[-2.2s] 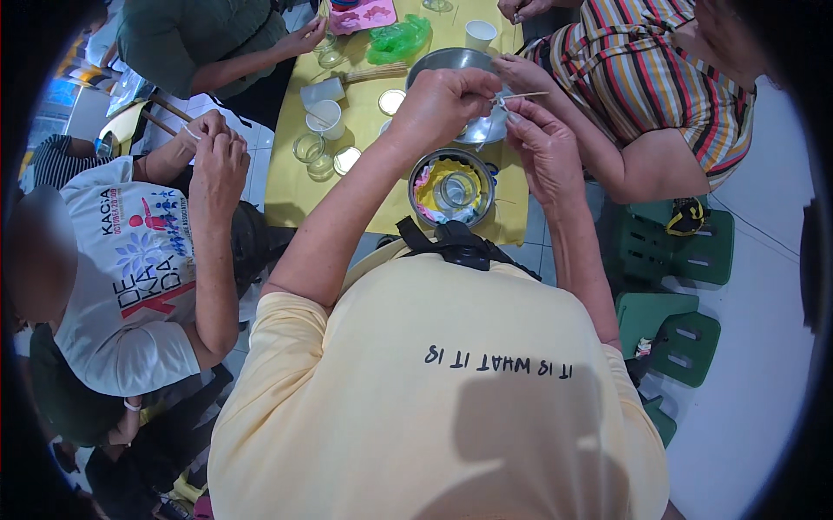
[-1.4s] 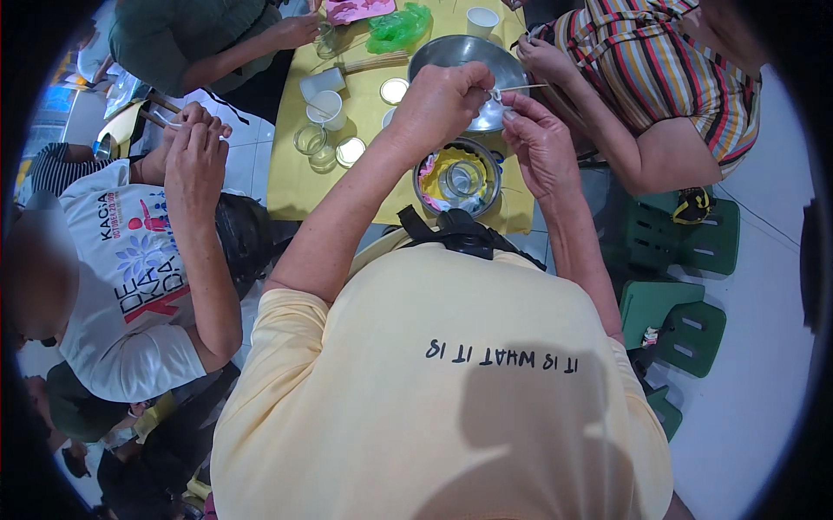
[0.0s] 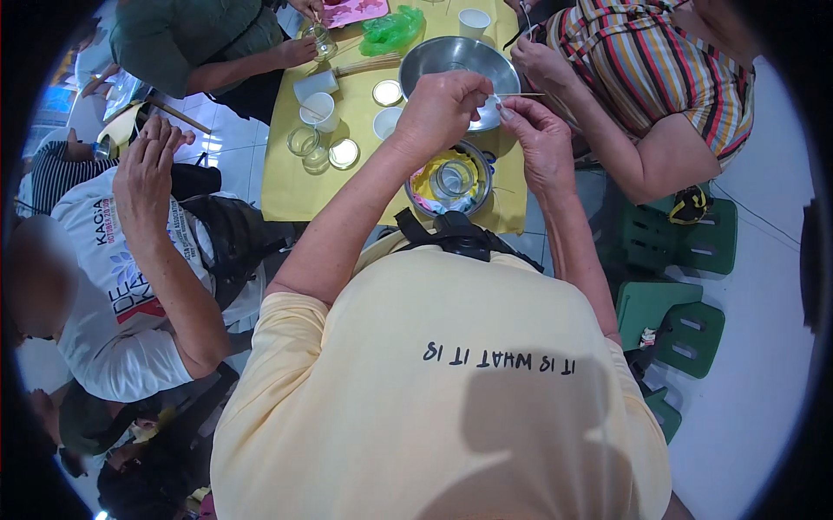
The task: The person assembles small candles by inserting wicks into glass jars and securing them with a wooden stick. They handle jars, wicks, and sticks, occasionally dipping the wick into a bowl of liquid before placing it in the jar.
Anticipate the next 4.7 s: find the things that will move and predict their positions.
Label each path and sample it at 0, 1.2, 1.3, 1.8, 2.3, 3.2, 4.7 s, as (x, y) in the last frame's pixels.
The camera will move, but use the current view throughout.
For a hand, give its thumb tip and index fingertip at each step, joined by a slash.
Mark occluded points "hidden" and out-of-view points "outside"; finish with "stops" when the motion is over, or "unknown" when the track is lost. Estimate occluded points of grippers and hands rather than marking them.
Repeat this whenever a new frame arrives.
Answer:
thin wooden stick: (510, 95) (508, 112) (507, 112) (513, 93) (509, 101) (477, 145) (502, 115)
white candle wick with metal tab: (498, 105) (494, 121) (492, 121) (497, 113) (498, 120) (466, 150) (484, 126)
left hand: (481, 100)/(488, 92) (489, 108)/(489, 99) (491, 106)/(489, 97) (497, 90)/(500, 92) (484, 105)/(487, 101) (463, 143)/(464, 135) (475, 113)/(479, 109)
right hand: (501, 114)/(499, 104) (496, 127)/(493, 120) (493, 128)/(490, 120) (493, 119)/(485, 108) (492, 125)/(487, 119) (481, 161)/(479, 148) (535, 138)/(529, 127)

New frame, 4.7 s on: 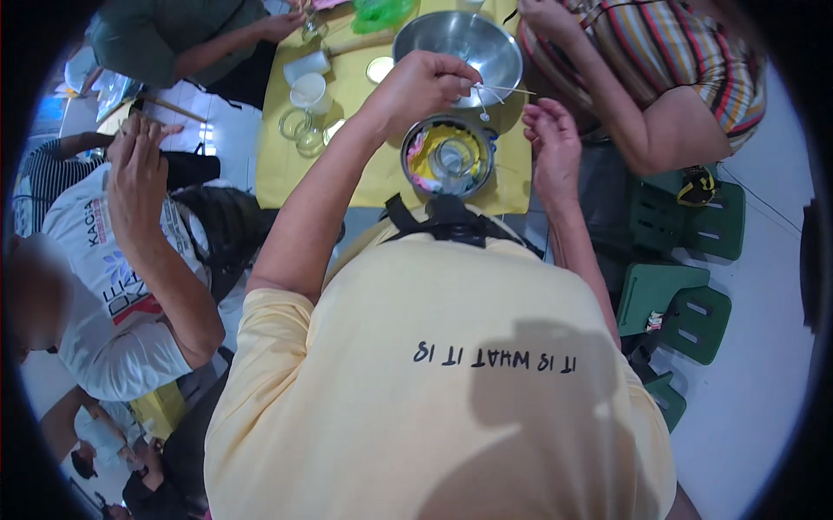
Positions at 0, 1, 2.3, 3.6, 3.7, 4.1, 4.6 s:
thin wooden stick: (501, 88) (529, 119) (521, 82) (500, 121) (501, 120) (499, 122) (494, 115)
white candle wick with metal tab: (482, 100) (524, 108) (501, 113) (499, 122) (500, 121) (497, 125) (485, 128)
left hand: (471, 86)/(477, 83) (494, 98)/(500, 81) (494, 103)/(501, 86) (485, 122)/(489, 105) (488, 123)/(491, 104) (487, 126)/(492, 108) (480, 116)/(484, 106)
right hand: (537, 113)/(530, 101) (520, 106)/(517, 87) (515, 105)/(516, 99) (514, 125)/(506, 112) (515, 124)/(509, 111) (509, 132)/(509, 112) (504, 125)/(503, 111)

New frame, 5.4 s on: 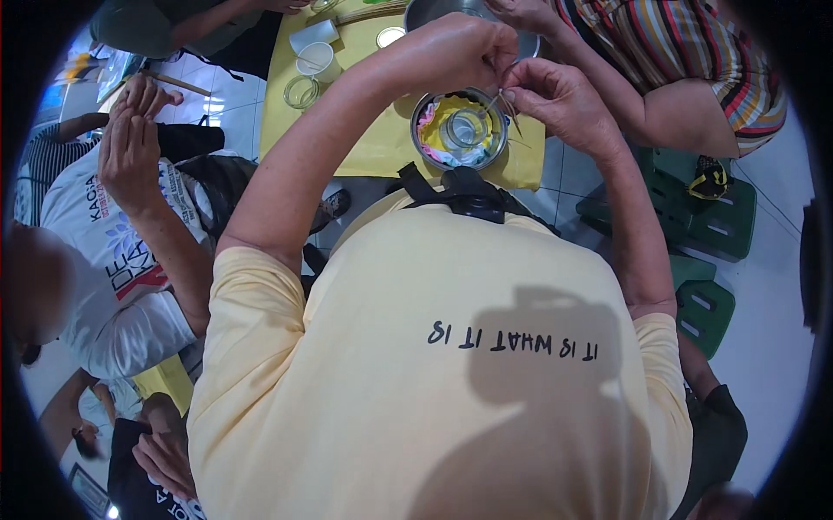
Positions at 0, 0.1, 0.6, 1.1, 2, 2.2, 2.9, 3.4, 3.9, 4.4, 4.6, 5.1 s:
thin wooden stick: (510, 112) (509, 111) (515, 129) (514, 119) (502, 105) (498, 107) (496, 108) (496, 101) (493, 110) (496, 94) (497, 102) (494, 108)
left hand: (493, 82)/(501, 64) (492, 82)/(500, 64) (500, 98)/(510, 87) (499, 98)/(498, 84) (491, 82)/(489, 73) (483, 91)/(486, 82) (480, 91)/(484, 81) (480, 86)/(488, 73) (478, 92)/(486, 78) (485, 89)/(488, 80) (487, 93)/(490, 82) (488, 92)/(496, 80)
right hand: (508, 94)/(503, 89) (507, 94)/(503, 88) (511, 106)/(506, 99) (509, 97)/(507, 95) (506, 82)/(500, 80) (505, 88)/(495, 85) (511, 84)/(501, 82) (502, 87)/(494, 76) (493, 90)/(485, 90) (500, 88)/(502, 78) (500, 88)/(497, 84) (501, 93)/(494, 91)

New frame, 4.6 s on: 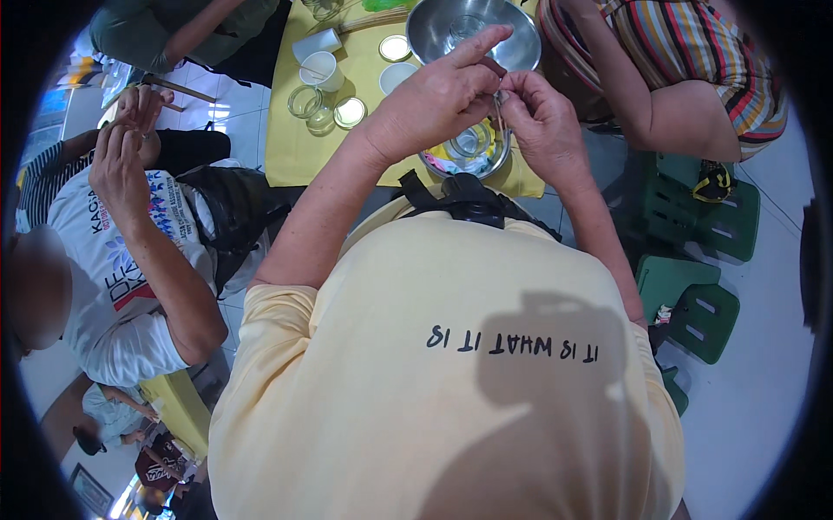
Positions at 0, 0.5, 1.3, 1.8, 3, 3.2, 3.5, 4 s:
thin wooden stick: (498, 109) (495, 116) (494, 115) (498, 109) (535, 26) (541, 37) (546, 49) (563, 48)
white candle wick with metal tab: (498, 104) (495, 114) (492, 106) (496, 98) (504, 33) (513, 49) (518, 66) (537, 77)
left hand: (488, 100)/(491, 89) (489, 100)/(497, 86) (477, 104)/(480, 93) (478, 90)/(481, 86) (495, 35)/(495, 28) (494, 41)/(494, 31) (497, 57)/(502, 47) (517, 57)/(532, 42)
right hand: (501, 94)/(498, 90) (502, 100)/(495, 98) (497, 100)/(492, 100) (503, 87)/(497, 88) (515, 48)/(509, 32) (522, 52)/(512, 43) (529, 54)/(517, 51) (541, 57)/(529, 52)

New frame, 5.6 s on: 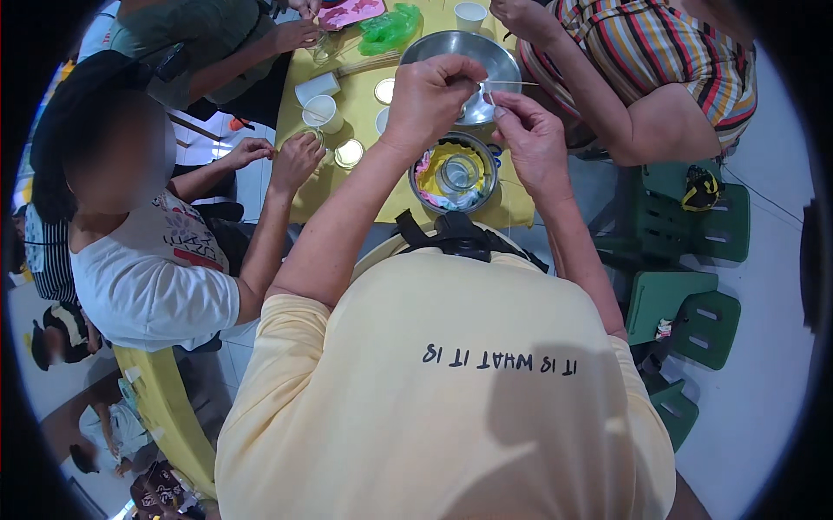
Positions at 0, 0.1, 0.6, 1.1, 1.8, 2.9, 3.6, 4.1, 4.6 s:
thin wooden stick: (502, 82) (502, 83) (507, 86) (501, 94) (505, 92) (505, 113) (499, 130) (503, 134) (486, 141)
white candle wick with metal tab: (489, 97) (489, 99) (493, 96) (492, 104) (497, 109) (492, 133) (487, 141) (490, 149) (482, 153)
left hand: (472, 84)/(478, 79) (472, 85)/(477, 78) (476, 87)/(482, 80) (475, 93)/(477, 86) (478, 99)/(479, 88) (482, 118)/(485, 109) (478, 139)/(478, 132) (483, 134)/(487, 130) (478, 138)/(479, 134)
right hand: (498, 109)/(487, 97) (499, 112)/(489, 102) (496, 99)/(491, 98) (493, 109)/(491, 112) (497, 106)/(492, 103) (489, 129)/(483, 122) (484, 146)/(473, 145) (493, 155)/(482, 157) (491, 160)/(481, 159)

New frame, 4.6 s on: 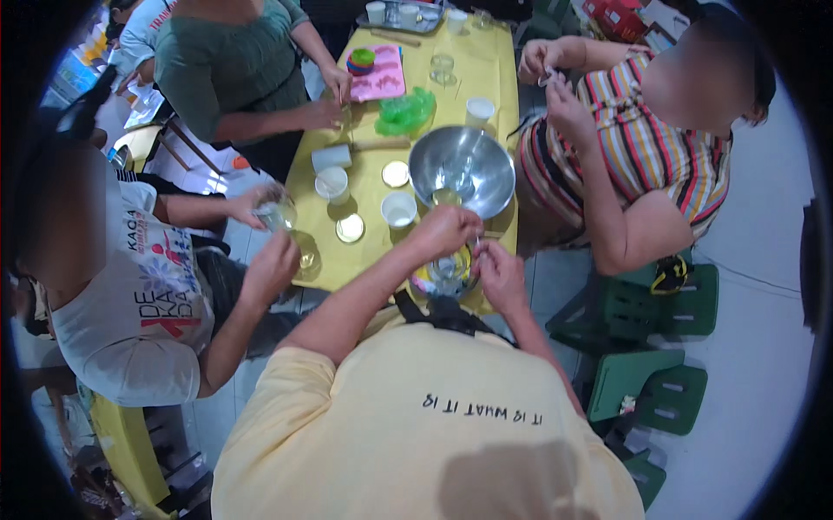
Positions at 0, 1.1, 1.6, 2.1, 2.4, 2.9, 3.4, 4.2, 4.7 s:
thin wooden stick: (482, 234) (470, 242) (460, 247) (458, 246) (457, 248) (453, 249) (451, 268) (451, 268) (456, 261)
white candle wick with metal tab: (476, 246) (467, 244) (454, 252) (452, 253) (451, 254) stops
left hand: (476, 232)/(476, 227) (461, 241)/(467, 234) (448, 248)/(452, 238) (442, 246)/(445, 237) (440, 247)/(444, 236) (435, 249)/(439, 238) (431, 242)/(434, 237) (420, 241)/(428, 234) (434, 247)/(449, 235)
right hand: (486, 254)/(477, 252) (478, 243)/(480, 237) (469, 251)/(473, 247) (467, 253)/(469, 250) (467, 253)/(469, 250) (469, 255)/(470, 250) (483, 249)/(481, 240) (471, 266)/(469, 256) (469, 268)/(467, 259)

